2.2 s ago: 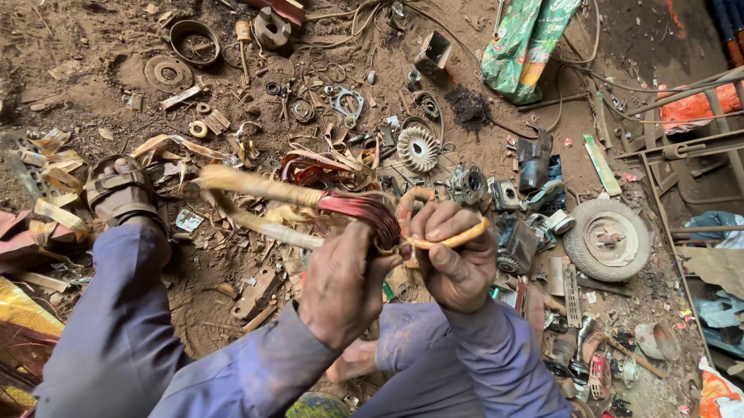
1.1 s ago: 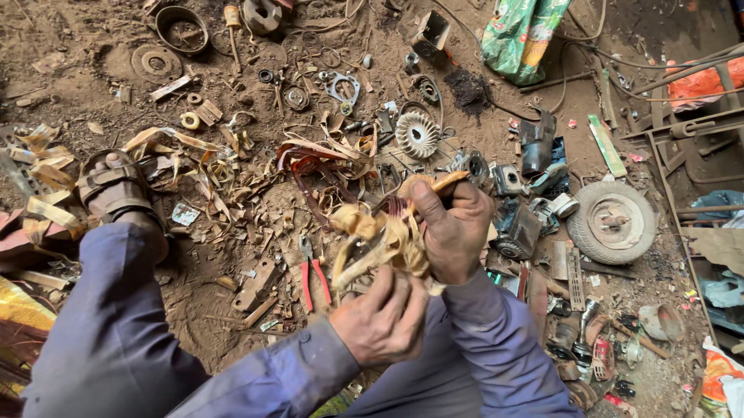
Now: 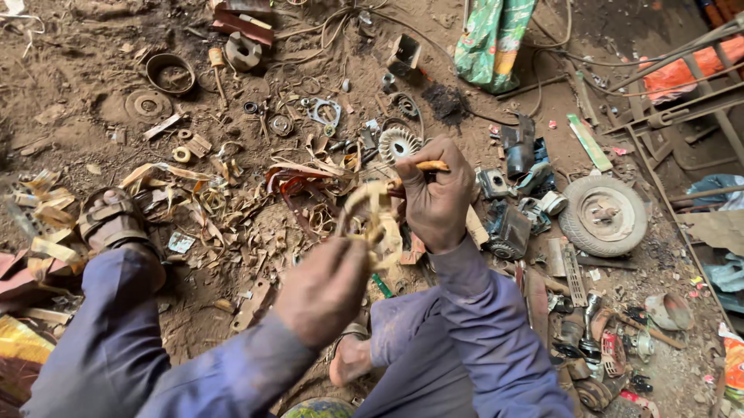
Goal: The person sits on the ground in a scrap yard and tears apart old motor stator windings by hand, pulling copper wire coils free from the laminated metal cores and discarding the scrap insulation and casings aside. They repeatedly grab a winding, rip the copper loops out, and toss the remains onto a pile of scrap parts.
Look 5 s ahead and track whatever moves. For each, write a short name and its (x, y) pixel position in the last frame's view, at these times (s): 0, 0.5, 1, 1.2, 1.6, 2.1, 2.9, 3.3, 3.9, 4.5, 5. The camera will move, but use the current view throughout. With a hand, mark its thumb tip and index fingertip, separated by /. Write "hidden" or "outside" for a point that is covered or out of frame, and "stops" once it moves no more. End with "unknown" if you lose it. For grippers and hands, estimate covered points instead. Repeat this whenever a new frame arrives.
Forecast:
tape-wrapped copper wire coil: (381, 209) (381, 224) (379, 257) (367, 261) (344, 251) (369, 247) (380, 263) (392, 277) (379, 268) (393, 260) (391, 258)
left hand: (371, 266)/(365, 241) (312, 211)/(315, 209) (368, 267)/(374, 273) (355, 269)/(347, 281) (313, 247)/(297, 252) (279, 313)/(282, 291) (340, 268)/(337, 244) (249, 227)/(205, 183) (355, 262)/(352, 258) (348, 267)/(312, 208) (297, 226)/(291, 241)
right hand: (397, 164)/(414, 166) (409, 200)/(410, 184) (401, 293)/(371, 235) (379, 255)/(376, 245) (363, 209)/(360, 219) (399, 170)/(392, 203) (415, 181)/(413, 215) (427, 188)/(413, 223) (416, 171)/(406, 210) (421, 186)/(417, 220) (409, 183)/(406, 216)

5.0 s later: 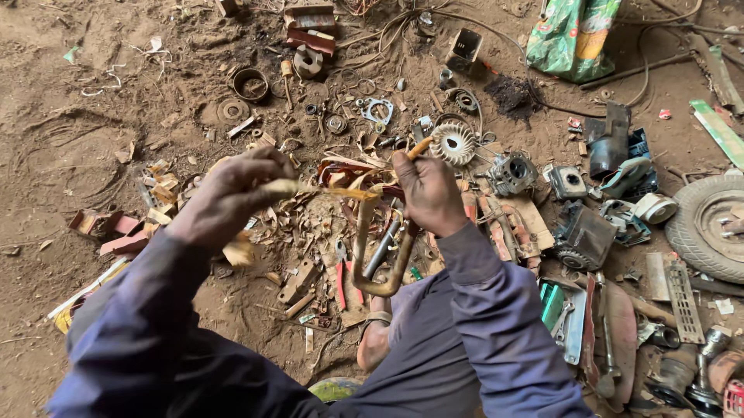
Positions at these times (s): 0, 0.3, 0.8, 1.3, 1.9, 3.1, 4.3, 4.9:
tape-wrapped copper wire coil: (386, 232) (391, 212) (379, 225) (377, 244) (373, 246) (403, 219) (384, 217) (369, 216)
left hand: (286, 189)/(284, 203) (323, 335)/(336, 296) (322, 238)/(327, 235) (357, 240)/(380, 214) (349, 210)/(345, 179) (167, 215)/(207, 229) (379, 252)/(383, 226) (378, 253)/(369, 242)
right hand: (402, 157)/(407, 194) (412, 141)/(415, 179) (397, 181)/(398, 201) (397, 195)/(394, 219) (395, 185)/(398, 212) (441, 144)/(447, 177) (412, 154)/(415, 193) (396, 165)/(396, 190)

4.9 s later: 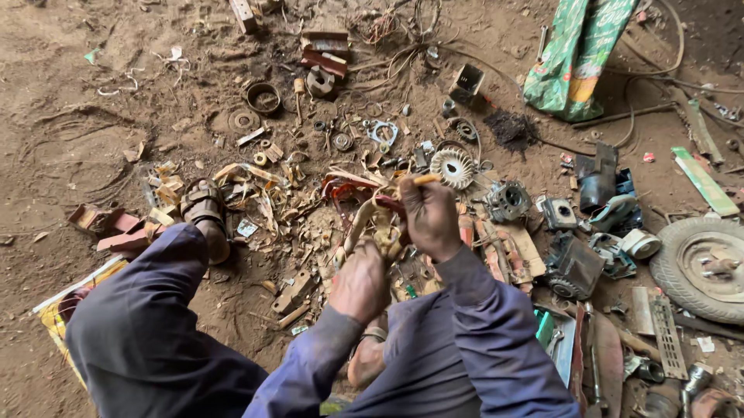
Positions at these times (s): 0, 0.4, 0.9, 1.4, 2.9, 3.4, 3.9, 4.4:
tape-wrapped copper wire coil: (378, 226) (375, 240) (379, 240) (374, 258) (358, 253) (352, 248) (351, 237) (354, 210)
left hand: (382, 264)/(373, 253) (362, 226)/(349, 210) (359, 213)/(364, 217) (341, 240)/(346, 224) (342, 284)/(339, 272) (335, 271)/(344, 271) (332, 238)/(350, 236) (340, 217)/(343, 217)
right hand: (408, 179)/(404, 204) (387, 207)/(389, 218) (376, 216)/(394, 229) (388, 206)/(387, 226) (380, 215)/(376, 239) (381, 219)/(376, 240) (388, 196)/(399, 183) (355, 245)/(342, 231)

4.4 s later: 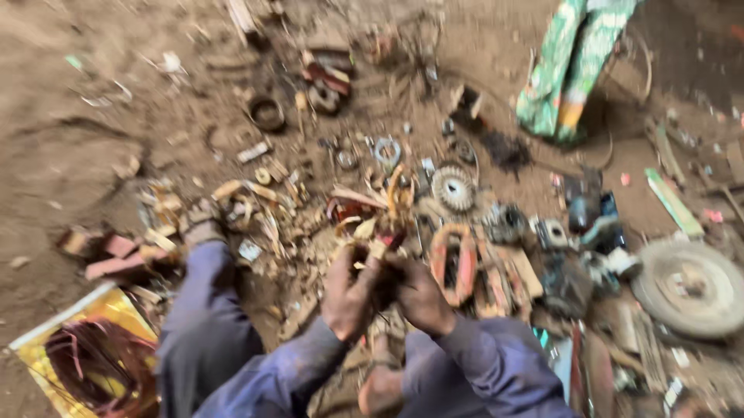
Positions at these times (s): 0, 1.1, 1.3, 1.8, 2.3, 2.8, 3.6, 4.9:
tape-wrapped copper wire coil: (386, 246) (404, 267) (400, 270) (386, 265) (401, 267) (414, 261) (398, 269) (403, 283)
left hand: (377, 257)/(376, 255) (326, 239)/(343, 229) (314, 233)/(328, 235) (363, 277)/(339, 230) (379, 285)/(369, 274) (385, 267)/(391, 265) (341, 259)/(336, 253) (365, 280)/(361, 277)
right hand: (385, 281)/(370, 266) (416, 257)/(404, 250) (413, 259)/(400, 249) (390, 277)/(385, 253) (399, 269)/(393, 241) (401, 262)/(392, 243) (363, 290)/(371, 294) (379, 307)/(377, 287)

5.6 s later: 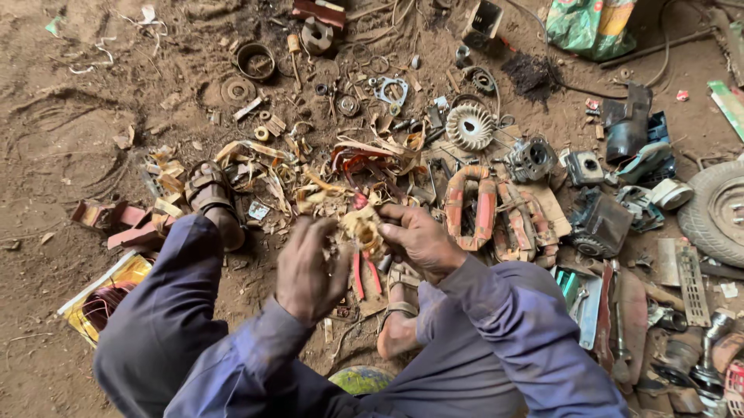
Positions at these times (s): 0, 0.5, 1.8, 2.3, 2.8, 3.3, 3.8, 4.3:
tape-wrapped copper wire coil: (378, 226) (372, 219) (372, 227) (372, 217) (396, 237) (373, 231) (368, 210) (394, 229)
left hand: (354, 250)/(331, 208) (349, 240)/(341, 227) (386, 256)/(364, 219) (360, 246)/(358, 237) (357, 210)/(353, 201) (359, 220)/(347, 190) (366, 237)/(362, 222) (321, 218)/(320, 198)
right hand: (381, 226)/(365, 219) (378, 228)/(381, 220) (376, 231)/(364, 231) (380, 228)/(387, 223) (373, 242)/(372, 222) (370, 241)/(355, 222) (381, 225)/(372, 212) (375, 232)/(381, 233)

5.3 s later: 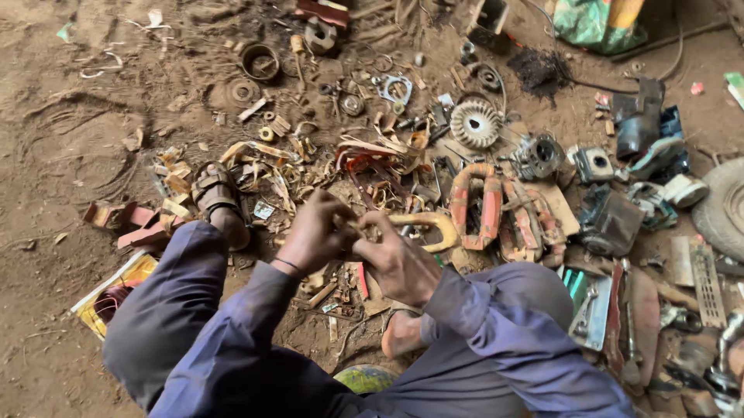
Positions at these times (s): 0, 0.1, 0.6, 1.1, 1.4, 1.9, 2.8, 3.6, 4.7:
tape-wrapped copper wire coil: (401, 232) (403, 228) (377, 216) (389, 204) (392, 233) (397, 236) (370, 225) (395, 205) (399, 239)
left hand: (352, 224)/(355, 216) (365, 236)/(360, 223) (367, 244)/(344, 220) (362, 251)/(363, 241) (355, 216)/(355, 204) (332, 251)/(339, 236) (329, 225)/(330, 206) (347, 242)/(344, 238) (349, 237)/(355, 235)
right hand: (370, 256)/(350, 244) (371, 252)/(357, 230) (385, 226)/(376, 216) (397, 208)/(397, 197) (366, 251)/(369, 244) (379, 269)/(372, 257) (382, 230)/(380, 212) (397, 209)/(395, 198) (385, 268)/(361, 257)

